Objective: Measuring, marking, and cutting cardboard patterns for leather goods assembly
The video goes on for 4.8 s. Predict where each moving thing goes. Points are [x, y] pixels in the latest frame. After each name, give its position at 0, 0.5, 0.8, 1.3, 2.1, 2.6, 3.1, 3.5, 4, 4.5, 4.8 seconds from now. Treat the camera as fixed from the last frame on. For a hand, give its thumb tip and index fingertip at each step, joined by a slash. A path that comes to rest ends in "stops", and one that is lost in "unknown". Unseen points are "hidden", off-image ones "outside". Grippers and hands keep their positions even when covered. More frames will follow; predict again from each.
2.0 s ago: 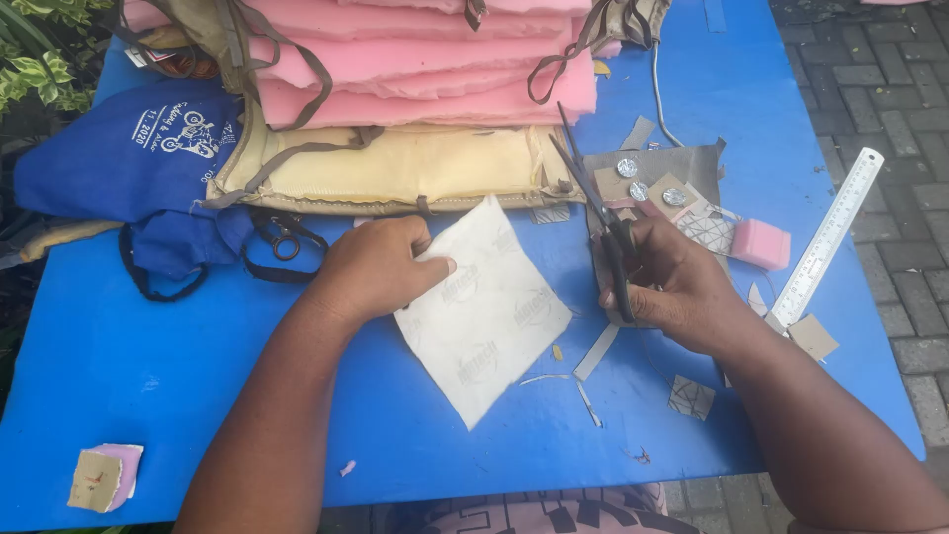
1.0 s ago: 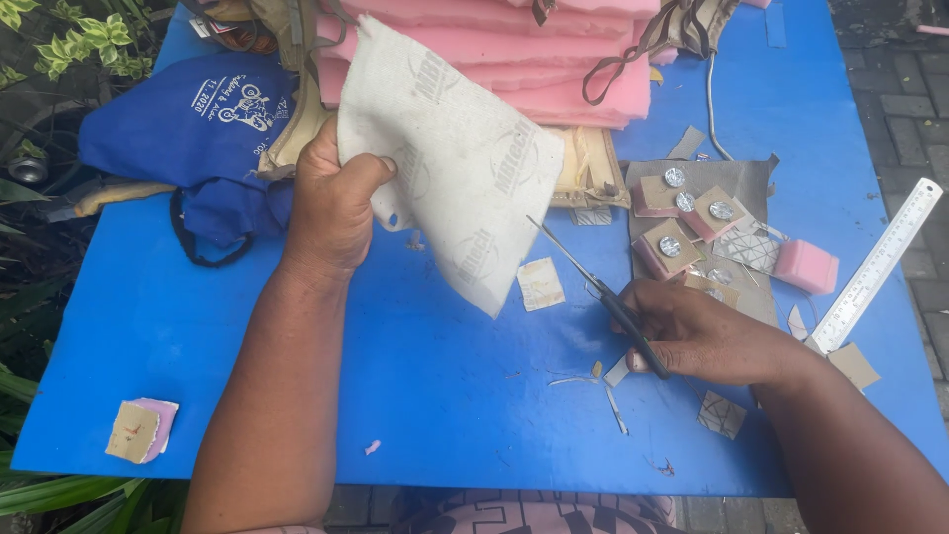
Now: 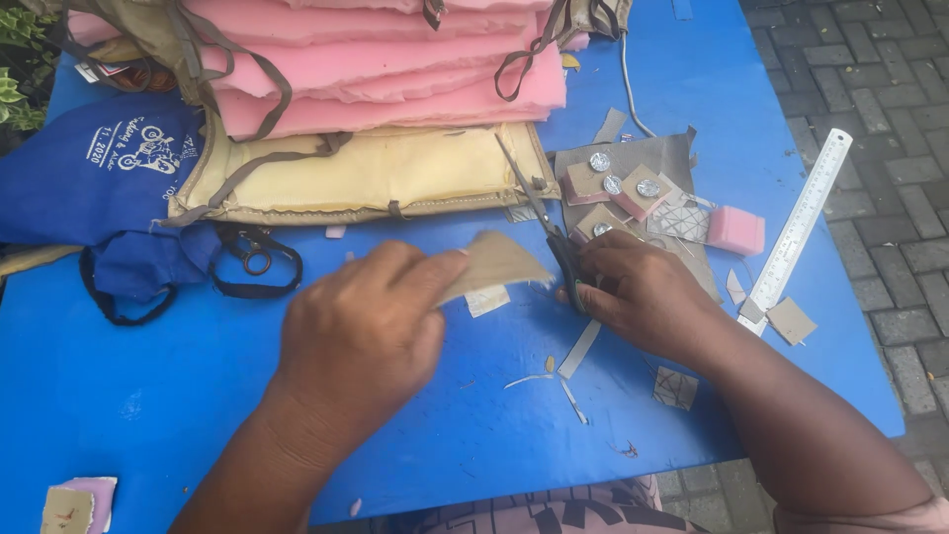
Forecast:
tan square sheet with white backing: [489, 264] [516, 392] [515, 394] [486, 372] stops
black and green scissors: [552, 230] [520, 267] [513, 276] [518, 273] [511, 278] [514, 273] [504, 275] [488, 278] [488, 301] stops
tan padded cover holding pink foam sheets: [378, 119] [378, 119] [378, 119] [378, 119] [371, 89] [359, 64] [352, 52] [346, 47] [352, 42] [355, 15] [362, 27]
left hand: [416, 304]/[459, 260] [536, 392]/[498, 360] [517, 354]/[486, 311] [464, 301]/[467, 288] [416, 126]/[393, 135] [349, 29]/[355, 45] [332, 1]/[348, 48] [334, 20]/[349, 39] [341, 16]/[359, 39] [340, 17]/[351, 34] [356, 31]/[367, 39]
right hand: [563, 293]/[585, 283] [564, 315]/[577, 302] [545, 316]/[565, 299] [547, 322]/[573, 303] [556, 323]/[580, 313] [555, 318]/[577, 311] [549, 315]/[560, 286] [546, 307]/[550, 292] [539, 258]/[552, 291] [488, 52]/[489, 45] [474, 74]/[500, 78]

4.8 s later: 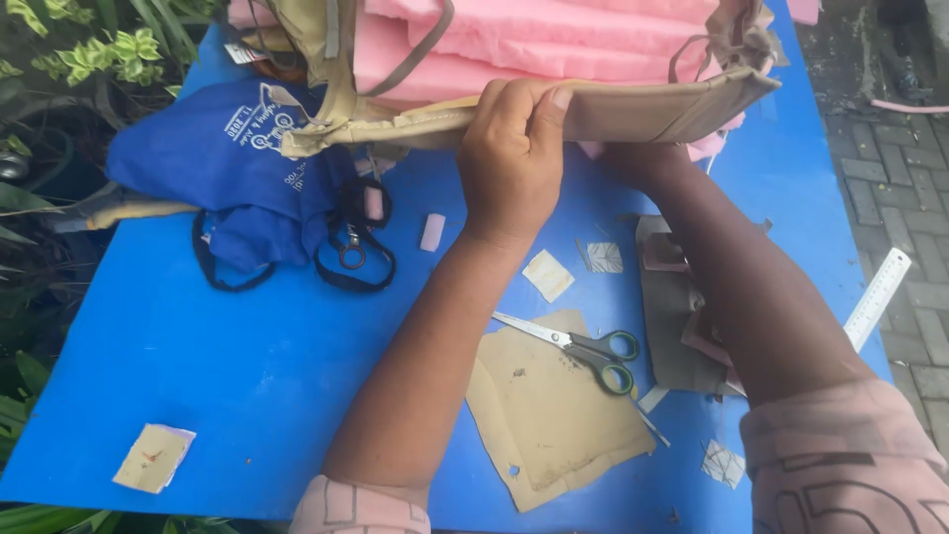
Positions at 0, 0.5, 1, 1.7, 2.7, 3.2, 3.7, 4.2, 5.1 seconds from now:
tan square sheet with white backing: [553, 406] [553, 406] [553, 406] [553, 406] [533, 420] [517, 419] [504, 419] [520, 407] [520, 407]
black and green scissors: [569, 341] [569, 341] [569, 341] [578, 348] [583, 309] [585, 291] stops
steel ruler: [870, 309] [870, 309] [870, 309] [853, 363] [605, 451] [631, 414] [566, 427] [582, 401] [575, 382]
black pen with white end: hidden hidden [567, 246] [894, 288] [560, 366] [588, 337] [564, 390] [571, 370] [577, 378]
tan padded cover holding pink foam sheets: [531, 82] [536, 92] [519, 133] [505, 170] stops
left hand: [555, 93]/[555, 99] [556, 103]/[551, 116] [532, 178]/[538, 187] [622, 385]/[631, 361] [500, 388]/[479, 354] [447, 399]/[446, 333] [507, 446]/[502, 388] [538, 425]/[521, 353] [533, 441]/[520, 369]
right hand: [583, 131]/[606, 140] [617, 169]/[608, 172] [616, 259]/[615, 248] [871, 300]/[913, 296] [567, 397]/[545, 351] [609, 366]/[585, 316] [581, 429]/[573, 381] [588, 394]/[580, 359] [589, 399]/[583, 366]

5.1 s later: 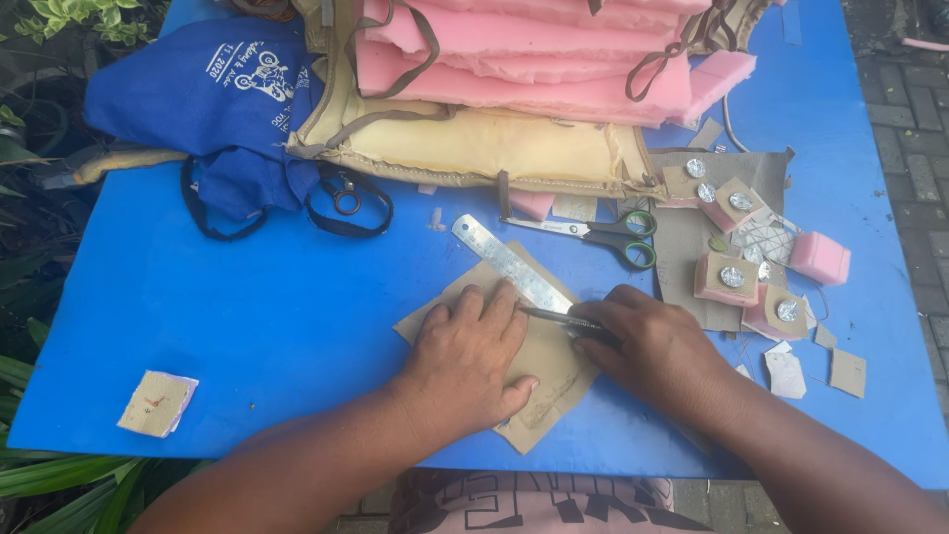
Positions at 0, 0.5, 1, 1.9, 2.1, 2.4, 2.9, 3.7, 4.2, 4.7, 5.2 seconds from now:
steel ruler: [571, 319] [575, 326] [581, 327] [574, 331] [572, 329] [570, 329] [571, 326] [576, 329] [578, 321] [558, 338] [561, 343]
black pen with white end: [575, 320] [575, 322] [594, 278] [619, 278] [645, 276] [585, 259] [570, 253] [683, 334] [656, 384] [649, 397] [663, 402]
left hand: [530, 383]/[515, 312] [530, 387]/[519, 308] [533, 386]/[530, 303] [547, 391]/[541, 315] [548, 393]/[541, 315] [549, 392]/[540, 313] [548, 392]/[537, 316] [548, 392]/[540, 313] [544, 394]/[514, 332] [521, 410]/[512, 334] [533, 416]/[514, 324]
right hand: [587, 340]/[581, 308] [583, 346]/[575, 313] [619, 301]/[598, 268] [596, 286]/[593, 270] [596, 276]/[592, 257] [533, 259]/[535, 245] [524, 257]/[522, 243] [639, 334]/[629, 331] [625, 372]/[616, 353] [606, 389]/[612, 371] [614, 390]/[622, 369]

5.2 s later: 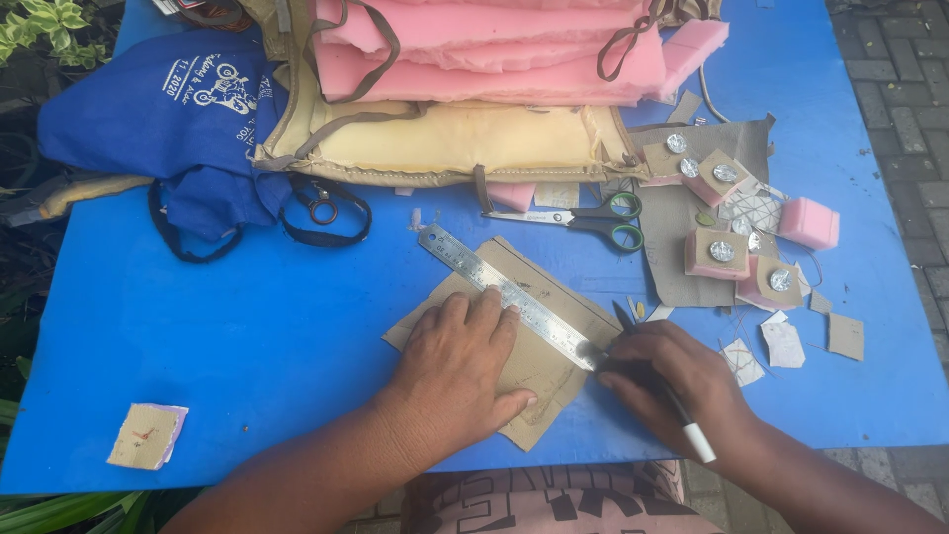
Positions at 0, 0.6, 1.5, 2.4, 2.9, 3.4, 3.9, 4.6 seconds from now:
steel ruler: [556, 329] [557, 335] [549, 332] [560, 320] [546, 331] [536, 337] stops
black pen with white end: [663, 381] [598, 273] [543, 267] [647, 384] [643, 394] [626, 413] stops
left hand: [534, 405]/[507, 315] [540, 409]/[533, 313] [541, 408]/[530, 310] [538, 394]/[535, 303] [508, 376]/[472, 364] [499, 399]/[470, 366] [505, 400]/[483, 343] [507, 400]/[487, 340]
right hand: [613, 373]/[619, 351] [555, 274]/[549, 258] [507, 264]/[502, 266] [618, 379]/[611, 357] [606, 387]/[608, 365] [594, 402]/[591, 380] [595, 407]/[592, 383] [600, 412]/[593, 386]

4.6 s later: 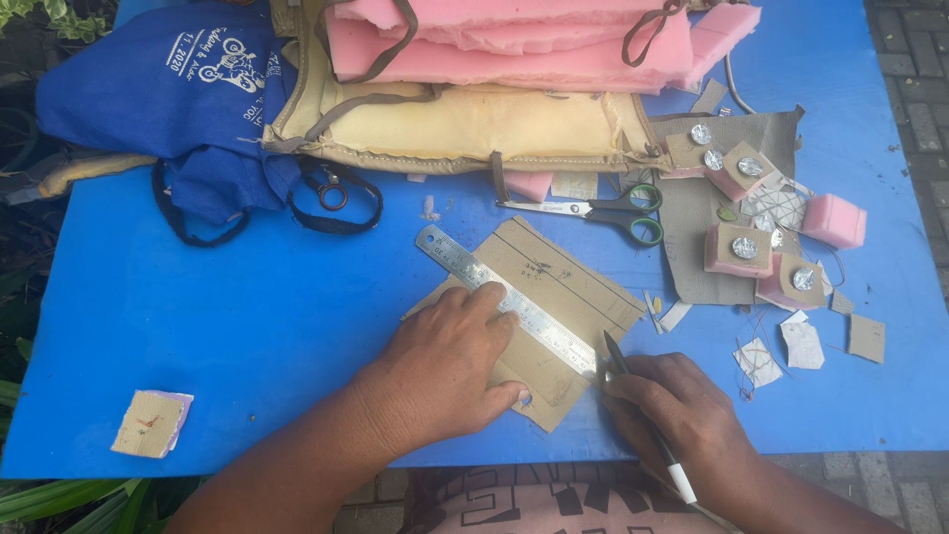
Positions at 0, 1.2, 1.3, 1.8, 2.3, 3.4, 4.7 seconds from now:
tan square sheet with white backing: [528, 320] [549, 308] stops
steel ruler: [556, 334] [567, 317] [568, 314] [570, 315] [566, 323] [565, 320] [566, 330]
black pen with white end: [649, 417] [660, 394] [667, 387] [666, 391] [667, 395] [667, 391] [552, 257]
left hand: [524, 396]/[504, 335] [472, 346]/[457, 317] [467, 341]/[462, 315] [517, 342]/[486, 316] [522, 370]/[529, 296] [545, 396]/[526, 298] [551, 396]/[520, 312]
right hand: [620, 411]/[614, 385] [636, 382]/[626, 364] [637, 376]/[628, 359] [645, 379]/[631, 363] [640, 384]/[628, 365] [632, 379]/[628, 362] [521, 262]/[516, 257]

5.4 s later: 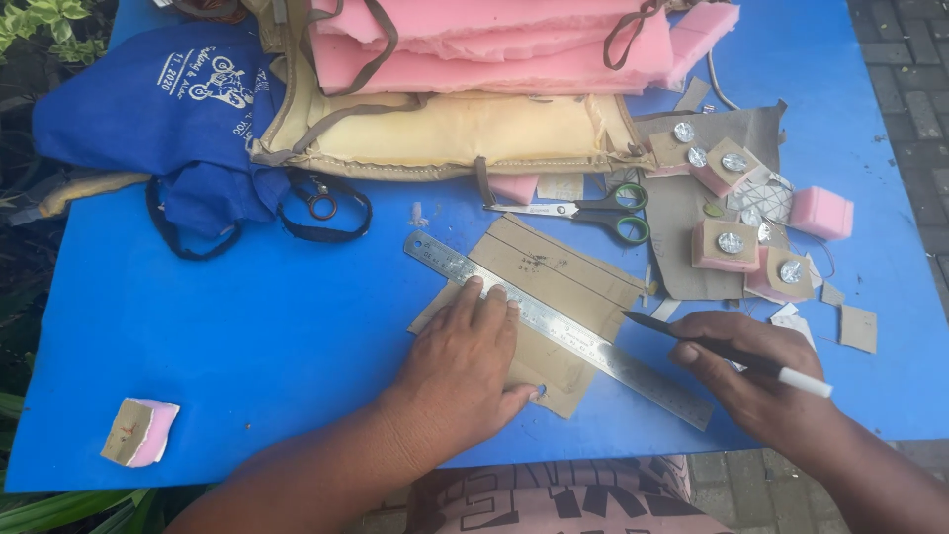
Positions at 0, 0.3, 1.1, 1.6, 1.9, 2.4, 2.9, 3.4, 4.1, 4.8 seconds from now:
steel ruler: [556, 328] [556, 323] [539, 350] [538, 353] [541, 355] [542, 356] [531, 348] [529, 345] [544, 354] [587, 367]
black pen with white end: [727, 353] [668, 405] [645, 412] [638, 426] [640, 425] [698, 386] [548, 285] [524, 286] [676, 374] [683, 424]
left hand: [537, 395]/[511, 303] [492, 365]/[479, 322] [451, 343]/[431, 322] [455, 345]/[433, 324] [515, 400]/[511, 319] [534, 438]/[510, 353] [538, 433]/[512, 361] [537, 433]/[511, 366] [530, 438]/[508, 366] [506, 313]/[503, 319]
right hand: [676, 361]/[674, 342] [626, 383]/[629, 374] [606, 402]/[610, 387] [597, 417]/[602, 395] [600, 418]/[603, 395] [658, 378]/[623, 325] [495, 295]/[502, 292] [480, 296]/[480, 291] [615, 378]/[613, 374] [632, 401]/[630, 389]

